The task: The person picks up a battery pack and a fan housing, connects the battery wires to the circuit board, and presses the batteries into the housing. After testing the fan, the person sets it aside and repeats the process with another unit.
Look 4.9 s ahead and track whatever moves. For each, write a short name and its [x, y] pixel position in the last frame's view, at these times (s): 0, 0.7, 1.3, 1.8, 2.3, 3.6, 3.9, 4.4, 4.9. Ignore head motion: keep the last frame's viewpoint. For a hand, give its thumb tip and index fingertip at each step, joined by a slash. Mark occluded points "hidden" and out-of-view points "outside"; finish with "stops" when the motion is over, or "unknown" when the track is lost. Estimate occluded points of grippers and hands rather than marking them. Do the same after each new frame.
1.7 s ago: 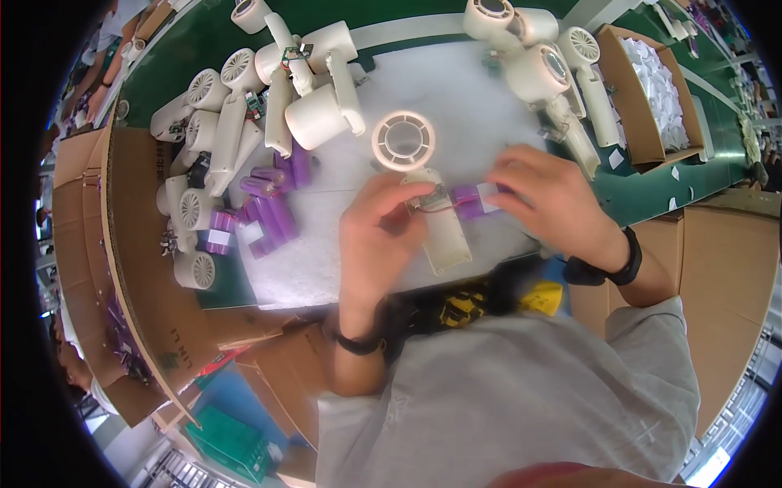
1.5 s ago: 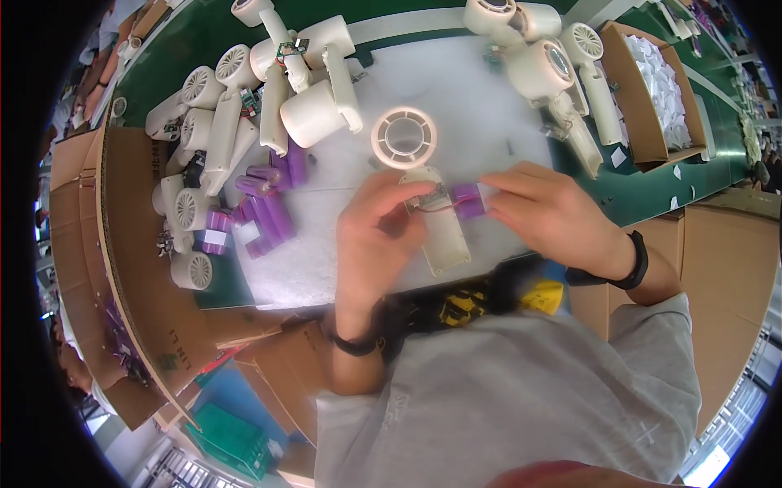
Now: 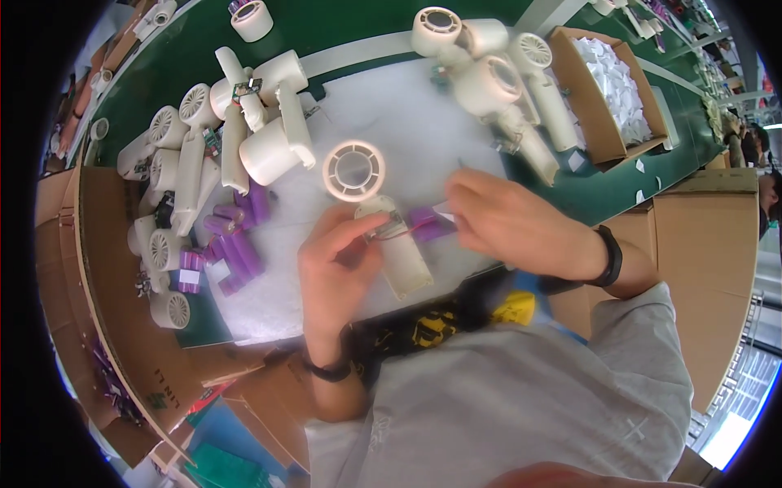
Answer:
white handheld fan housing: [378, 220] [384, 216] [383, 213] [384, 212] [383, 211] [363, 208] [365, 206] [375, 214] [364, 52]
purple battery pack: [431, 223] [433, 223] [437, 274] [423, 279] [398, 276] [377, 254] [377, 252] [393, 268] [379, 85]
left hand: [373, 244]/[382, 215] [382, 242]/[389, 207] [393, 240]/[397, 202] [399, 240]/[401, 206] [395, 238]/[401, 205] [417, 263]/[407, 205] [417, 265]/[405, 206] [419, 267]/[411, 206] [418, 239]/[400, 192]
right hand: [479, 222]/[475, 210] [448, 230]/[418, 195] [483, 289]/[420, 207] [483, 296]/[425, 228] [448, 296]/[414, 234] [442, 281]/[426, 248] [430, 279]/[401, 227] [448, 290]/[415, 238] [440, 146]/[424, 90]

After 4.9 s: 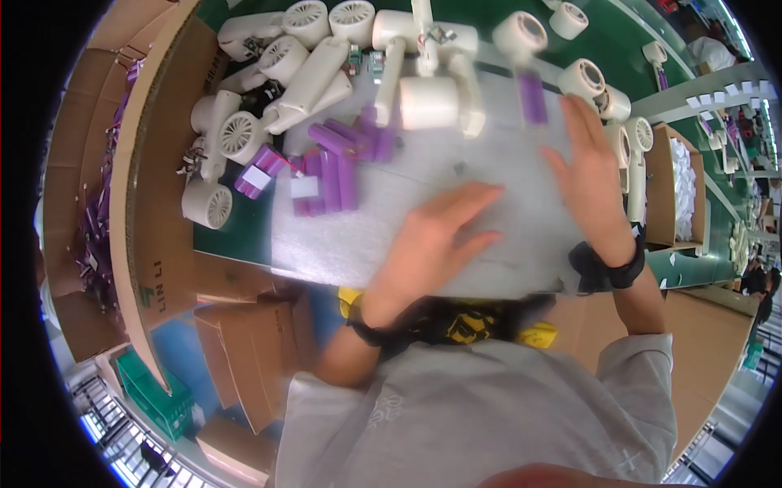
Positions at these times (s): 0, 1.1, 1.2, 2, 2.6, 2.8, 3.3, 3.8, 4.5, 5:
white handheld fan housing: [525, 63] outside stops
purple battery pack: [532, 98] [567, 16] stops
purple battery pack: [338, 138] [340, 140] [332, 139] [471, 235] [467, 245] [466, 249] [471, 244] [469, 243] [463, 208] [557, 237]
white handheld fan housing: hidden outside outside outside outside outside outside outside [525, 175] [518, 171]
left hand: [493, 238]/[500, 192] [342, 152]/[330, 128] [331, 150]/[315, 130] [445, 208]/[461, 196] [462, 218]/[474, 211] [467, 222]/[481, 215] [470, 233]/[482, 224] [468, 225]/[480, 218] [425, 205]/[428, 197] [513, 233]/[517, 207]
right hand: [537, 170]/[551, 119] [500, 172]/[496, 141] [499, 173]/[495, 142] [514, 174]/[509, 153] [583, 11]/[564, 2] outside outside outside [529, 237]/[523, 221] [526, 247]/[540, 209]

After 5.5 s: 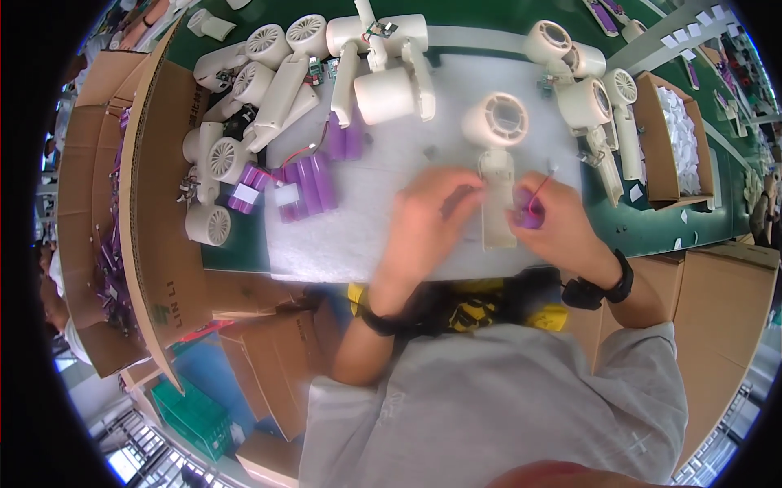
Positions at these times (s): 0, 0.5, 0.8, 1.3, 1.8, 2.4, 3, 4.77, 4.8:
purple battery pack: [528, 209] [513, 221] [514, 221] [511, 228] [507, 230] [545, 201] [531, 219] [524, 221] [523, 222]
white handheld fan housing: [497, 166] [495, 175] [494, 174] [495, 179] stops
left hand: [478, 197]/[473, 176] [482, 223]/[475, 195] [476, 225]/[470, 195] [464, 229]/[483, 209] [472, 231]/[488, 211] [461, 219]/[473, 195] [478, 216]/[483, 206] [464, 230]/[478, 189] [464, 228]/[478, 189]
right hand: [508, 214]/[522, 198] [491, 210]/[497, 198] [490, 210]/[497, 199] [497, 217]/[499, 207] [494, 224]/[495, 208] [518, 221]/[516, 208] [503, 224]/[513, 218] [493, 220]/[488, 193] [492, 219]/[488, 192]

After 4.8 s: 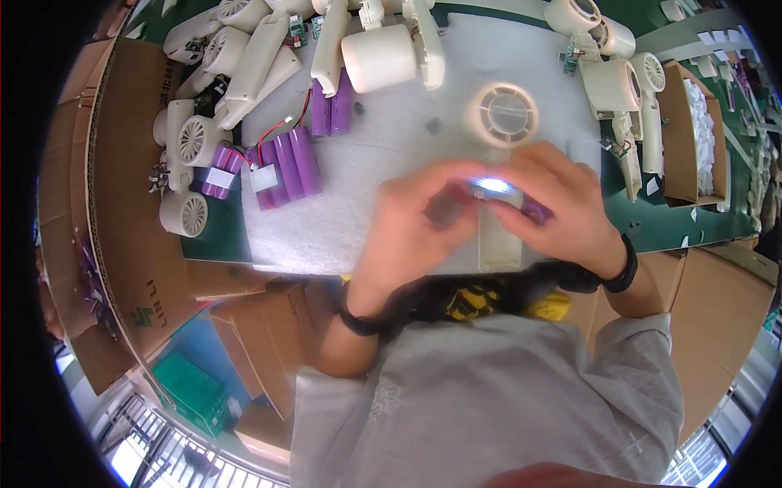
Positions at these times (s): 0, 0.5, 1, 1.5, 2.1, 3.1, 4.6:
purple battery pack: [534, 210] [539, 204] [540, 201] [546, 193] [552, 204] [553, 196] [548, 198]
left hand: [468, 212]/[485, 170] [467, 208]/[484, 180] [470, 207]/[488, 185] [486, 200]/[490, 166] [488, 209]/[502, 164] [488, 194]/[500, 160] [475, 207]/[506, 173]
right hand: [499, 203]/[497, 175] [500, 205]/[496, 172] [499, 203]/[495, 171] [504, 194]/[508, 171] [514, 194]/[515, 181] [516, 186]/[518, 169] [567, 222]/[570, 210]

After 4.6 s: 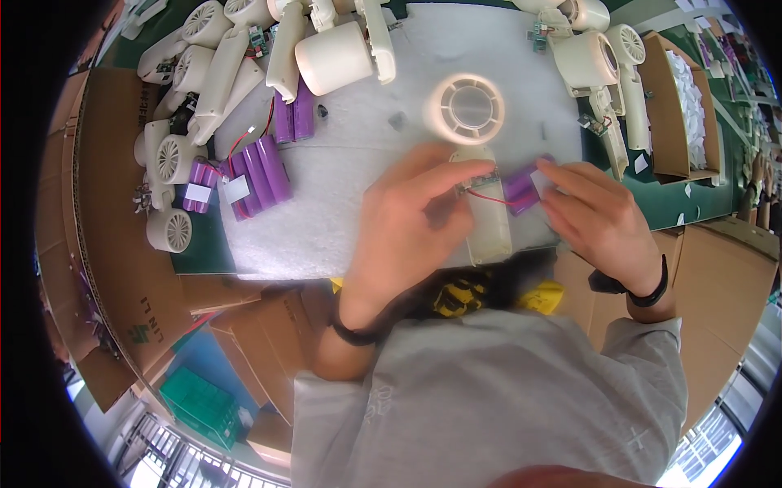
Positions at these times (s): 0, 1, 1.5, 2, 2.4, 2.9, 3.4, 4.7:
purple battery pack: [528, 185] [527, 185] [526, 187] [533, 188] [534, 201] [529, 240] [523, 231] [482, 222]
left hand: [453, 201]/[481, 163] [455, 195]/[480, 164] [460, 203]/[483, 166] [464, 197]/[486, 166] [447, 190]/[469, 153] [448, 194]/[468, 155] [459, 195]/[471, 157] [456, 196]/[474, 163]
right hand: [552, 209]/[554, 197] [552, 206]/[551, 194] [558, 200]/[556, 187] [695, 129]/[698, 127] [527, 215]/[516, 185] [551, 286]/[496, 190] [540, 273]/[500, 188] [504, 254]/[504, 230]

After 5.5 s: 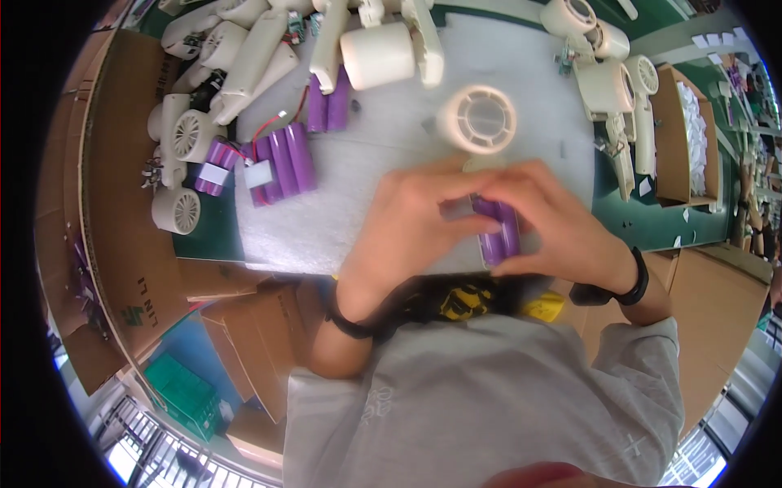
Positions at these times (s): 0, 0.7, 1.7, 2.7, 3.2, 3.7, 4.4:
purple battery pack: [497, 231] [507, 232] outside stops
white handheld fan housing: [485, 166] [501, 170] outside stops
white handheld fan housing: hidden hidden hidden outside hidden hidden [521, 144]
left hand: [486, 228]/[496, 170] [495, 228]/[515, 175] [489, 218]/[499, 194] [503, 249]/[513, 224] [509, 225]/[512, 207] [464, 185]/[467, 162] [259, 162]/[265, 137]
right hand: [504, 260]/[486, 191] [509, 268]/[508, 204] outside outside unknown

